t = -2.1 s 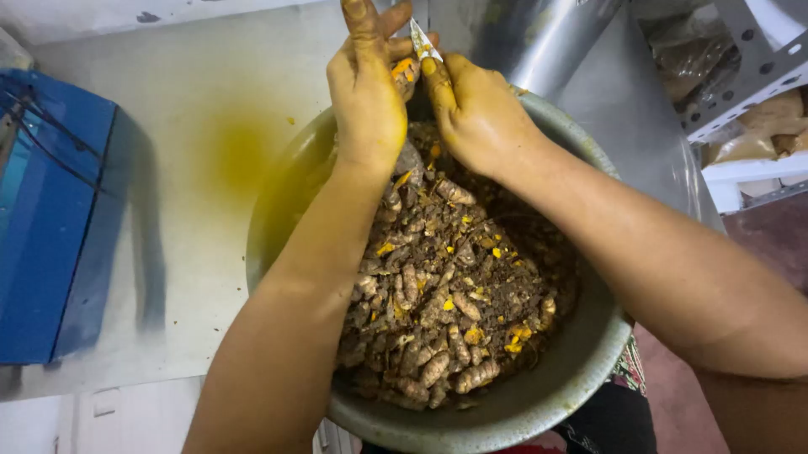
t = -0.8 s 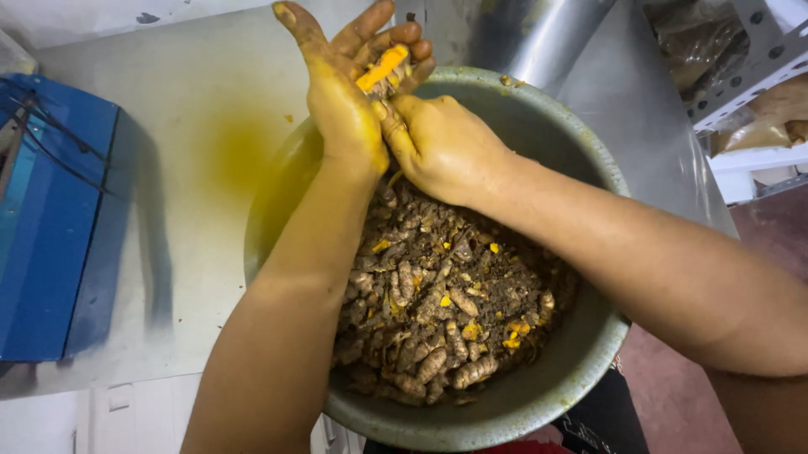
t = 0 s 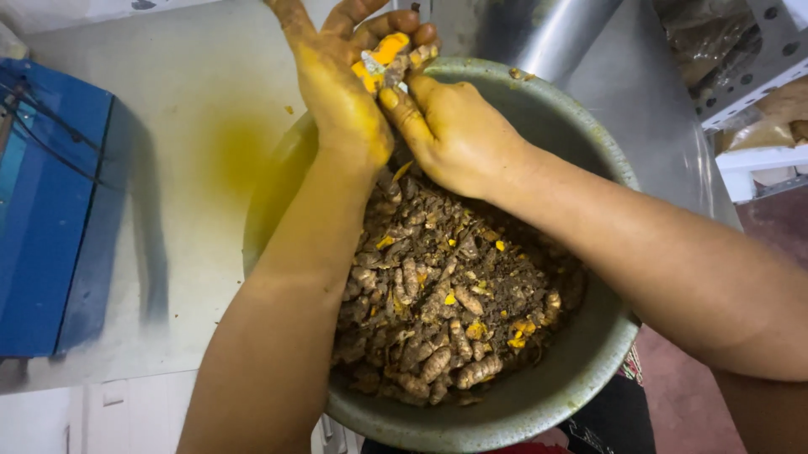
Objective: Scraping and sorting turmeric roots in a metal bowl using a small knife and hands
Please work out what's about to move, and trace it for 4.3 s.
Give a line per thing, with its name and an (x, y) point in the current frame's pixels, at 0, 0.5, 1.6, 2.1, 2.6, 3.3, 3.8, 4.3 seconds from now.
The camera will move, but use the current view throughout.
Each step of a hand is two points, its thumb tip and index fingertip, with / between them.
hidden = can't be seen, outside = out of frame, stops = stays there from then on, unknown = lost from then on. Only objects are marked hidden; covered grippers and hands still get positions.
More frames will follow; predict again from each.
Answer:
small knife: (389, 78) (384, 63) (387, 100) (415, 140) (410, 110) (427, 32) (428, 43) (434, 36)
long turmeric root: (386, 58) (386, 51) (348, 53) (345, 46) (358, 59) (394, 51) stops
left hand: outside/(378, 5) outside/(380, 2) outside/(351, 2) outside (382, 18)/(373, 9) outside outside/(438, 5) outside
right hand: (384, 99)/(404, 113) (390, 83)/(418, 103) (386, 133)/(438, 128) (397, 197)/(454, 156) (399, 154)/(429, 118) (390, 71)/(436, 67) (393, 88)/(428, 73) (401, 78)/(431, 39)

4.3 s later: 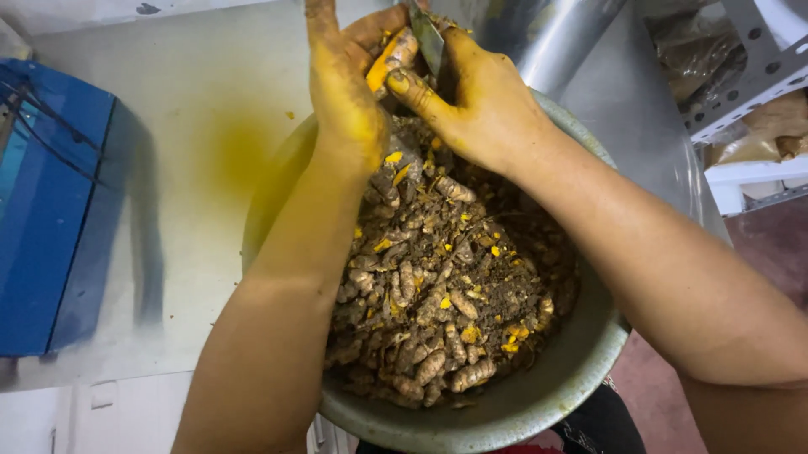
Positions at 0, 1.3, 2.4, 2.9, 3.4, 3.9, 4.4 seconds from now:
small knife: (429, 43) (397, 59) (412, 38) (387, 101) (411, 37) (368, 112) (406, 33)
long turmeric root: (393, 59) (392, 67) (394, 71) (392, 61) (382, 69) (372, 60) (387, 70)
left hand: outside/(392, 3) outside/(422, 23) outside/(429, 20) (302, 1)/(415, 22) (279, 14)/(402, 16) (262, 12)/(383, 17) (303, 7)/outside
right hand: (396, 81)/(427, 46) (400, 86)/(410, 103) (414, 67)/(418, 71) (402, 123)/(406, 143) (411, 63)/(423, 75) (383, 135)/(398, 149) (414, 69)/(429, 71)

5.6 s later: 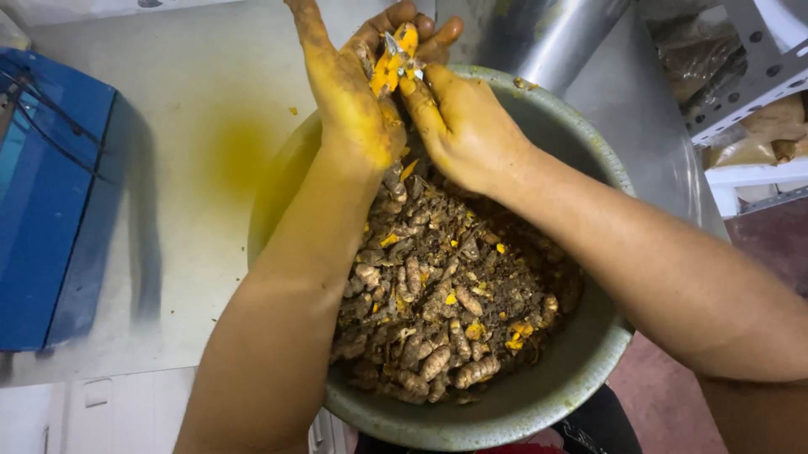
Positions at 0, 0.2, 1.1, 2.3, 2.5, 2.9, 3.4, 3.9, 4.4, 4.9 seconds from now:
small knife: (404, 61) (400, 68) (417, 68) (396, 66) (381, 94) (428, 7) (429, 37) (428, 28) (433, 22) (444, 1)
long turmeric root: (393, 61) (391, 61) (390, 52) (395, 62) (391, 58) (373, 47) (417, 48) (416, 53) (414, 58) (426, 61)
left hand: (293, 2)/(403, 18) (286, 3)/(401, 21) outside/(392, 8) (312, 5)/(413, 26) (296, 0)/(408, 22) (371, 38)/(388, 10) (415, 48)/(425, 14) (417, 50)/(428, 15) (424, 43)/(425, 16) (428, 48)/(436, 29)
right hand: (404, 87)/(420, 107) (403, 96)/(414, 112) (391, 100)/(426, 98) (398, 91)/(407, 120) (388, 119)/(401, 128) (450, 28)/(454, 65) (427, 54)/outside (430, 48)/outside (434, 41)/outside (453, 23)/outside

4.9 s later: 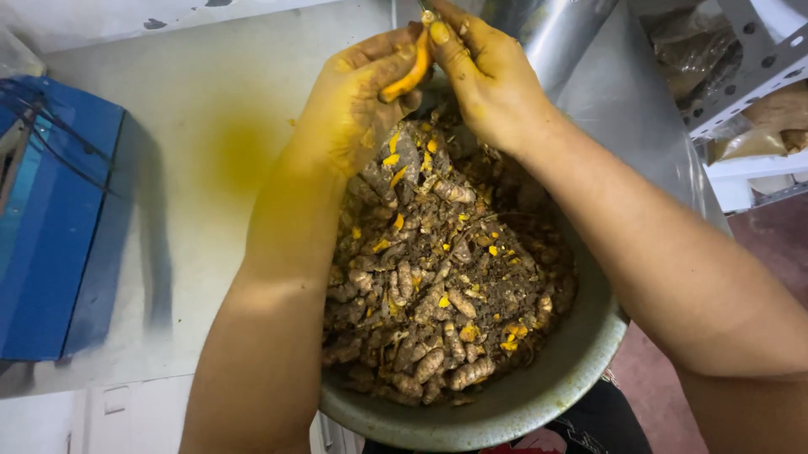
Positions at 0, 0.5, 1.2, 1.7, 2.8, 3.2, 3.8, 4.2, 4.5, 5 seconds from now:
small knife: (427, 11) (404, 47) (417, 17) (416, 13) (398, 37) (408, 37) (401, 56) (394, 64) (395, 62) (411, 45)
long turmeric root: (413, 69) (391, 65) (398, 67) (396, 68) (392, 78) (392, 84) (379, 74) (379, 73) (384, 76) (392, 69)
left hand: (413, 57)/(421, 38) (395, 40)/(404, 26) (402, 38)/(406, 35) (402, 36)/(411, 34) (391, 34)/(395, 47) (397, 48)/(399, 57) (378, 37)/(390, 49) (364, 25)/(387, 54) (378, 41)/(387, 55) (378, 50)/(385, 65)
right hand: (435, 32)/(424, 6) (408, 66)/(423, 2) (423, 42)/(415, 0) (423, 43)/outside (407, 64)/(394, 37) (414, 57)/(387, 48) (405, 79)/(401, 6) (403, 84)/(395, 8) (401, 82)/(403, 14) (410, 64)/(401, 10)

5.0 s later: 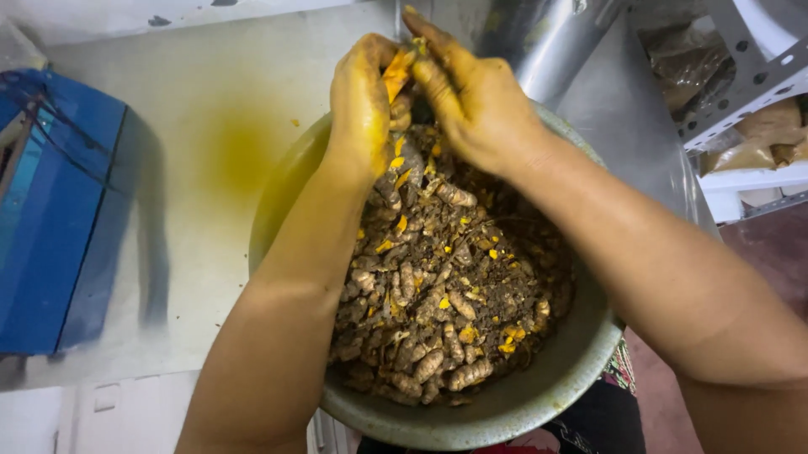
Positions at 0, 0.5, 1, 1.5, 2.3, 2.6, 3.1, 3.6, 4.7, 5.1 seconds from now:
small knife: (418, 49) (413, 36) (416, 41) (408, 55) (425, 100) (417, 88) (401, 63) (448, 50) (501, 161) (503, 162)
long turmeric root: (398, 72) (404, 69) (404, 67) (415, 52) (389, 67) (373, 63) (393, 80) (410, 60) hidden hidden
left hand: (384, 53)/(391, 67) (380, 37)/(411, 59) (389, 45)/(409, 56) (390, 55)/(403, 52) (380, 20)/(425, 51) (376, 20)/(385, 60) (400, 35)/(396, 54) (446, 54)/(423, 58) outside (412, 106)/(404, 81)
right hand: (416, 68)/(409, 15) (421, 59)/(412, 23) (419, 63)/(415, 13) (415, 76)/(414, 16) (410, 119)/(416, 113) (442, 46)/(421, 35) (411, 73)/(404, 30) (442, 60)/(428, 61) (422, 124)/(426, 121) (422, 120)/(424, 124)

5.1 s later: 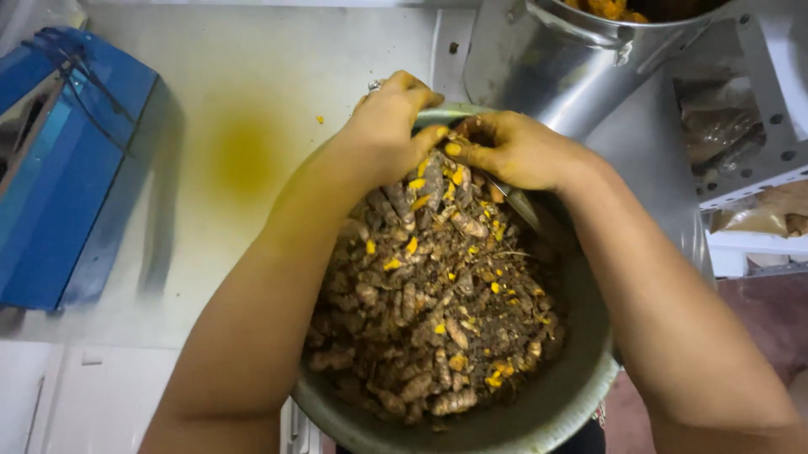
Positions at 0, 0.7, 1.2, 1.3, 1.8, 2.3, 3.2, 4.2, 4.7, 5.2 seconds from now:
small knife: (518, 202) (503, 206) (491, 209) (498, 222) (489, 213) (503, 227) (509, 204) (493, 193) (462, 193) (457, 215)
left hand: (440, 133)/(437, 107) (448, 140)/(439, 105) (447, 137)/(432, 128) (447, 135)/(430, 129) (440, 144)/(423, 136) (422, 137)/(423, 123) (413, 195)/(407, 180) (455, 183)/(464, 173) (455, 187)/(468, 180) (458, 188)/(470, 186)
right hand: (448, 151)/(449, 153) (448, 152)/(458, 138) (481, 224)/(484, 192) (490, 249)/(501, 208) (491, 243)/(507, 222) (495, 242)/(515, 216) (517, 220)/(527, 209) (490, 208)/(503, 210) (437, 231)/(484, 217) (446, 237)/(483, 228)

